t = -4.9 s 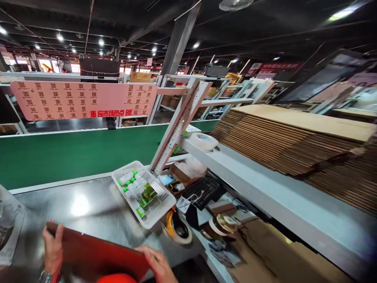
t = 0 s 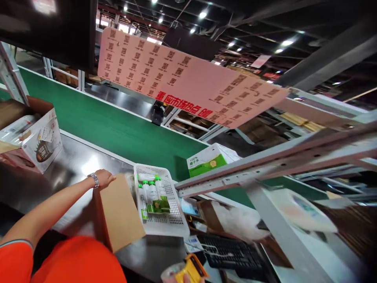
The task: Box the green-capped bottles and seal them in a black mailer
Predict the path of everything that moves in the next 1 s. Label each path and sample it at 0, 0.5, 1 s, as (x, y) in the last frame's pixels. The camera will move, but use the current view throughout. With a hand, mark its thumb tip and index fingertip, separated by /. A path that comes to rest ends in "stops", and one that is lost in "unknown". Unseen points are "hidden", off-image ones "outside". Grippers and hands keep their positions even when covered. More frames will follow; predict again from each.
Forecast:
brown cardboard box: (119, 212) (113, 213) (105, 216)
yellow tape dispenser with tape roll: hidden (127, 205) (119, 209)
left hand: (115, 176)/(109, 183) (116, 176)/(111, 182) (108, 171)/(106, 173)

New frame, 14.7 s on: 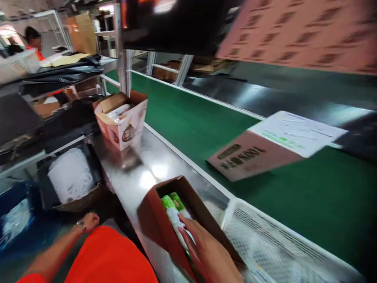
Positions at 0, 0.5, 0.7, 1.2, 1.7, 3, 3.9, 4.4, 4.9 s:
bubble wrap sheet: (71, 175) (62, 171) (58, 169) (50, 165) (64, 161) (63, 170) (70, 169) (70, 167) (66, 165)

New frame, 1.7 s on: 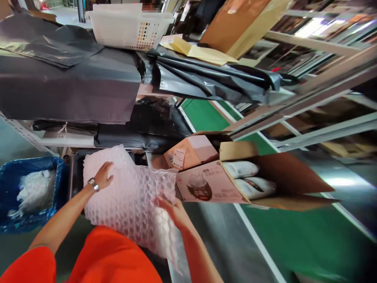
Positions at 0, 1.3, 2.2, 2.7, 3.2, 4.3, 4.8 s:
bubble wrap sheet: (144, 204) (126, 202) (137, 207) (137, 206) (135, 202) (189, 225) outside
left hand: (112, 177)/(115, 165) (103, 172)/(103, 176) (108, 170)/(109, 173) (109, 169)/(108, 174) (112, 170)/(112, 175) unknown
right hand: (158, 196)/(156, 194) (130, 180)/(130, 185) (147, 182)/(147, 188) (145, 182)/(145, 184) (118, 173)/(118, 177) (216, 211)/(227, 228) unknown

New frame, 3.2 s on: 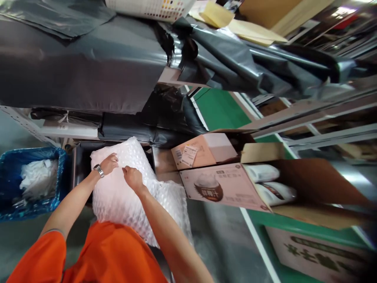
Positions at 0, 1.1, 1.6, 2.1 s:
bubble wrap sheet: (144, 203) (199, 232) outside hidden
right hand: (124, 169)/(124, 173) (239, 222)/(249, 240) unknown

